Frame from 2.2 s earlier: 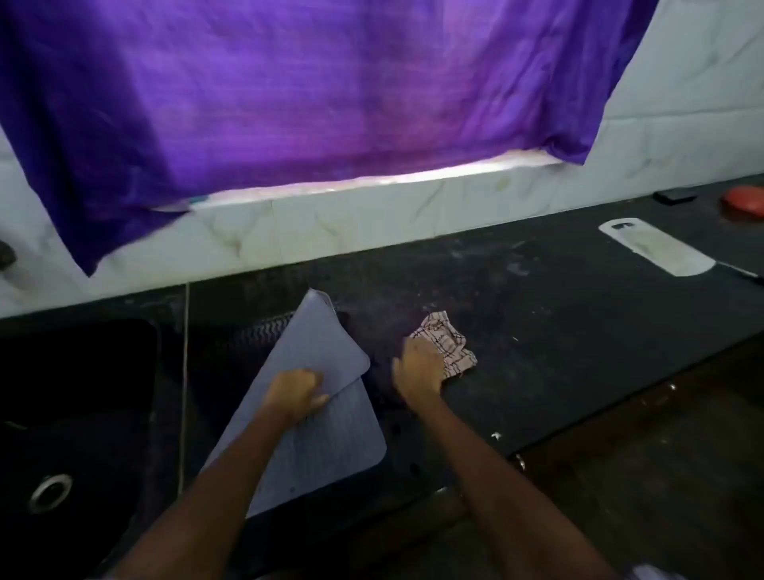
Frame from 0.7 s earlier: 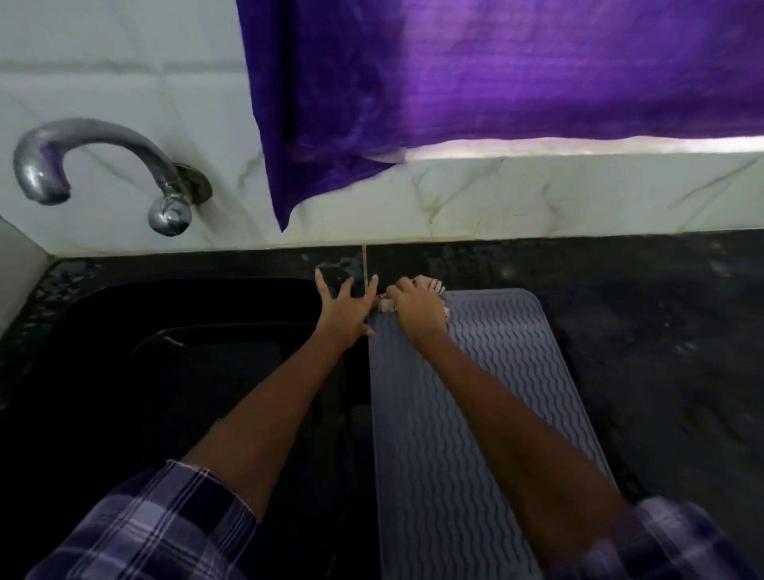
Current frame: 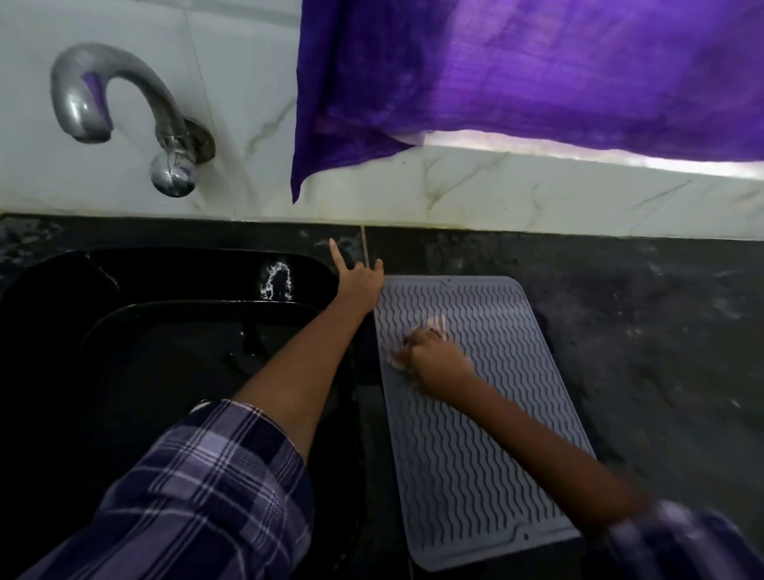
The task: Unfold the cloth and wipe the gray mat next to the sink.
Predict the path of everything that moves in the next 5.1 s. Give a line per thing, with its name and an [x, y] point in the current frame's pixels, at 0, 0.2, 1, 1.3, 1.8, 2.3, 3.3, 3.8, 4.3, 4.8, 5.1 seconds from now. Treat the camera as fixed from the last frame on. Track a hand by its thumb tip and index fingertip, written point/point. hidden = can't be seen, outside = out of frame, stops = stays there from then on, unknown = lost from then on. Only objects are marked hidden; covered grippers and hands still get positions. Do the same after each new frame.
beige checked cloth: [426, 343] [405, 297] [421, 375] [416, 281] [412, 298] [426, 370] [455, 533] [453, 523] [468, 526] [438, 283] [447, 356]
left hand: [372, 285]/[375, 257] [367, 288]/[374, 259] [375, 300]/[375, 265] [378, 312]/[368, 249] [389, 313]/[391, 281] [388, 321]/[385, 324] [400, 396]/[390, 389] [400, 406]/[389, 388] [401, 404]/[390, 387] [394, 353]/[386, 298] [396, 355]/[383, 298]
right hand: [407, 368]/[394, 349] [394, 305]/[389, 292] [417, 407]/[405, 379] [394, 290]/[397, 281] [412, 306]/[409, 300] [415, 372]/[419, 365] [451, 559]/[431, 519] [448, 562]/[427, 516] [472, 557]/[453, 515] [412, 289]/[412, 281] [430, 372]/[434, 359]

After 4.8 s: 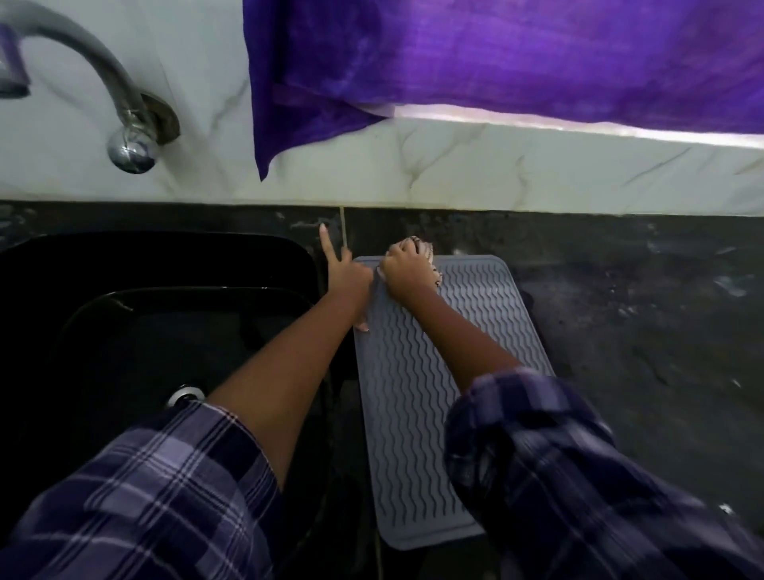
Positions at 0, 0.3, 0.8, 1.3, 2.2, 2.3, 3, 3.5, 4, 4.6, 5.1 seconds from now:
beige checked cloth: [414, 261] [421, 333] [424, 341] [431, 329] [417, 310] [416, 337] [458, 487] [436, 500] [444, 505] [435, 259] [455, 249]
left hand: [369, 333]/[363, 278] [370, 334]/[360, 278] [370, 336]/[355, 283] [370, 333]/[354, 284] [374, 373]/[356, 317] [374, 373]/[358, 316] [385, 429]/[362, 388] [384, 463]/[367, 409] [398, 437]/[390, 351] [396, 329]/[378, 278] [398, 332]/[379, 272]
right hand: [389, 268]/[391, 261] [404, 351]/[410, 338] [413, 374]/[406, 353] [410, 358]/[410, 341] [388, 327]/[388, 314] [399, 374]/[390, 338] [445, 549]/[426, 491] [431, 562]/[406, 498] [446, 536]/[432, 505] [413, 272]/[413, 259] [421, 260]/[424, 258]

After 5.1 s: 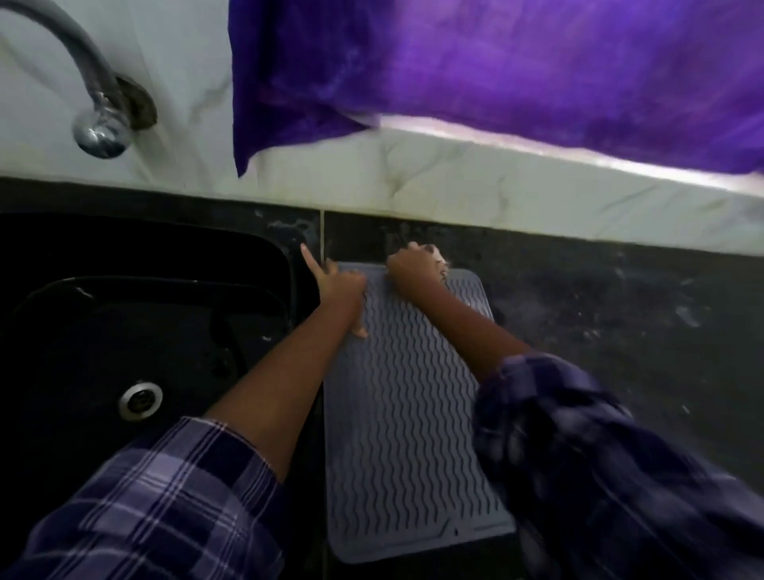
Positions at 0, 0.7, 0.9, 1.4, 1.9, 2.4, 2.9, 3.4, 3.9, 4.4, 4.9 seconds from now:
beige checked cloth: [430, 262] [411, 292] [426, 381] [429, 377] [430, 386] [427, 419] [417, 472] [457, 310] [435, 319] [433, 311] [432, 295]
left hand: [367, 341]/[354, 278] [366, 335]/[355, 277] [366, 339]/[355, 287] [370, 411]/[357, 335] [360, 478]/[352, 386] [362, 475]/[339, 388] [363, 471]/[342, 376] [398, 366]/[381, 300] [399, 351]/[385, 281] [397, 351]/[383, 293] [397, 355]/[379, 298]
right hand: [396, 270]/[399, 268] [392, 311]/[392, 302] [424, 431]/[411, 402] [416, 407]/[412, 371] [402, 414]/[401, 397] [406, 448]/[403, 422] [384, 519]/[382, 480] [451, 316]/[445, 307] [418, 346]/[413, 321] [415, 337]/[414, 321] [414, 309]/[419, 302]

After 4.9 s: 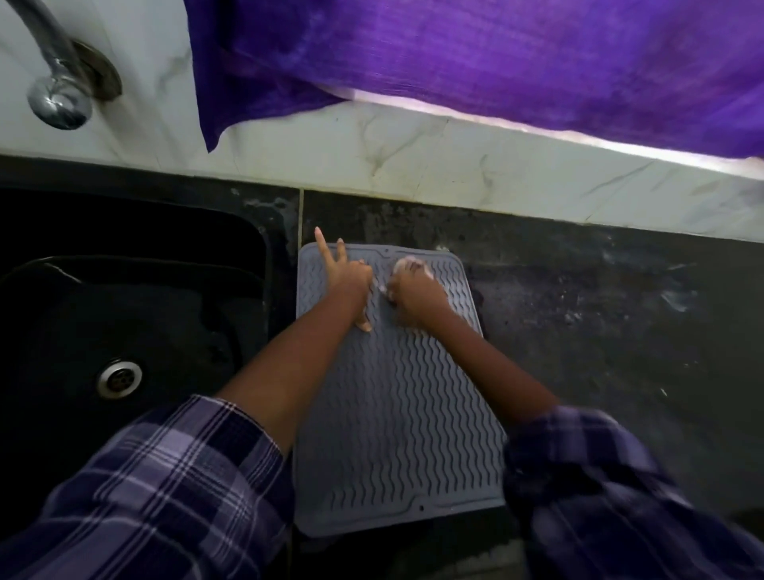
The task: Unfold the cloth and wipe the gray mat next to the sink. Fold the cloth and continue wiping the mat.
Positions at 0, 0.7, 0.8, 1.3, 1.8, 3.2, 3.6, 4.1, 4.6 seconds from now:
beige checked cloth: [409, 276] [426, 378] [408, 390] [432, 446] [450, 468] [443, 357] [443, 337] [435, 288] [444, 259]
left hand: [372, 335]/[357, 278] [373, 337]/[361, 271] [371, 335]/[368, 281] [364, 416]/[364, 336] [381, 469]/[368, 363] [439, 341]/[440, 338] [450, 302]/[436, 261] [431, 265]/[432, 252] [430, 268]/[428, 226]
right hand: [390, 289]/[397, 283] [405, 411]/[405, 390] [401, 394]/[407, 383] [413, 491]/[411, 462] [436, 508]/[425, 465] [477, 339]/[469, 323] [480, 276]/[471, 272] [503, 268]/[494, 265] [472, 236]/[462, 217]

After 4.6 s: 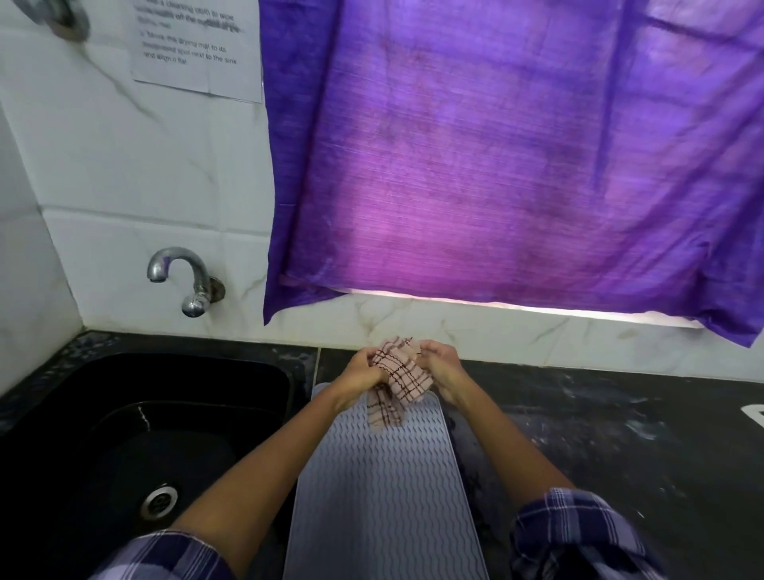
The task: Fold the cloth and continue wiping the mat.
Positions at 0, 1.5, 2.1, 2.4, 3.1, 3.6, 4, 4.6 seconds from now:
beige checked cloth: [396, 375] [400, 309] [389, 319] [437, 350] [406, 347] [418, 326] [419, 331] [394, 335]
left hand: [385, 379]/[386, 356] [367, 267]/[382, 258] [350, 305]/[361, 292] [362, 321]/[348, 315] [402, 310]/[401, 304] [390, 304]/[381, 278] [394, 294]/[403, 280] [401, 274]/[404, 260]
right hand: [412, 360]/[408, 351] [437, 320]/[405, 339] [416, 323]/[410, 313] [409, 302]/[413, 298] [434, 344]/[429, 337] [444, 280]/[452, 267] [455, 284]/[457, 271] [422, 303]/[425, 300]

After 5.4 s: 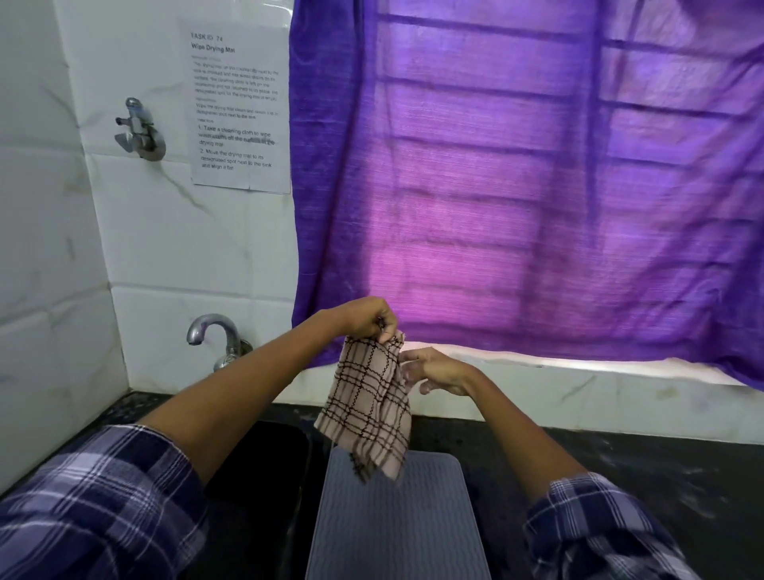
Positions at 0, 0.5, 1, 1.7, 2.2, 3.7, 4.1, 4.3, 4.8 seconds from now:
beige checked cloth: [368, 404] [364, 389] [363, 395] [376, 388] [382, 392] [410, 434] [437, 435] [420, 464] [428, 538]
left hand: [368, 328]/[376, 340] [356, 323]/[365, 337] [348, 332]/[356, 346] [369, 343]/[375, 352] [374, 353]/[399, 343] [407, 422]/[416, 425] [381, 495]/[383, 449] [373, 491]/[384, 459] [365, 514]/[381, 455]
right hand: [410, 378]/[390, 369] [385, 412]/[393, 379] [407, 389]/[406, 389] [396, 350]/[400, 352] [406, 387]/[414, 346] [410, 417]/[397, 420] [433, 437]/[437, 437] [412, 459]/[412, 456] [426, 536]/[431, 530]

